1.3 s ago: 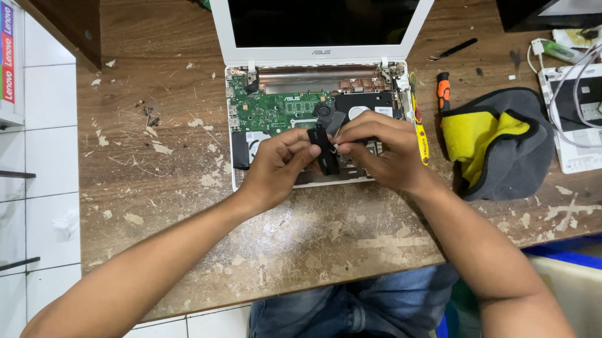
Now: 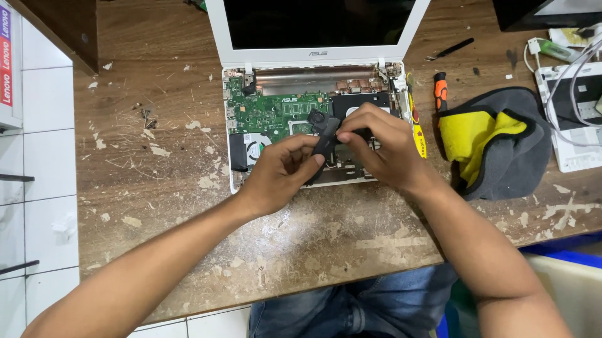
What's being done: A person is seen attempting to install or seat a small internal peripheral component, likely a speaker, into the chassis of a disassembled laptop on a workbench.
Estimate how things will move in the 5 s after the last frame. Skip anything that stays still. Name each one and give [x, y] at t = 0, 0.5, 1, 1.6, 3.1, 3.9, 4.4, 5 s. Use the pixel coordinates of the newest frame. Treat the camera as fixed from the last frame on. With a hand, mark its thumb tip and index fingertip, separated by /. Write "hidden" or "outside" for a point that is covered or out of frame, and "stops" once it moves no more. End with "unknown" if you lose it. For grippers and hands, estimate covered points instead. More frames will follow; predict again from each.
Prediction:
left hand: [321, 159]/[328, 149] [318, 156]/[328, 146] [317, 155]/[328, 143] [322, 154]/[334, 134] [332, 175]/[331, 140] [329, 172]/[324, 139] [291, 114]/[283, 87] [237, 35]/outside
right hand: [338, 129]/[335, 134] [336, 131]/[333, 133] [341, 129]/[335, 129] [338, 131]/[332, 129] [347, 135]/[343, 134] [339, 135]/[336, 132] [337, 142]/[335, 136] [336, 144]/[330, 133]

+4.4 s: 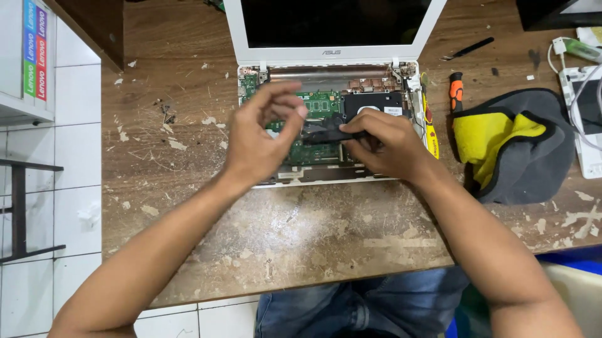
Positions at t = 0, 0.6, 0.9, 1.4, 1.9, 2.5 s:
black laptop speaker assembly: [330, 132] [327, 131] [323, 138] [326, 160] [322, 191] [328, 209]
white disassembled ASUS laptop: [331, 88] [333, 88] [335, 90] [332, 95] [330, 108] [331, 109]
left hand: [300, 110]/[294, 84] [251, 33]/outside [251, 43]/[237, 11] [243, 58]/[245, 37] [248, 70]/[249, 65] [224, 114]/[206, 66]
right hand: [346, 139]/[344, 133] [344, 141]/[339, 131] [345, 146]/[331, 133] [329, 167]/[328, 161] [320, 186]/[316, 180] [322, 210]/[313, 204]

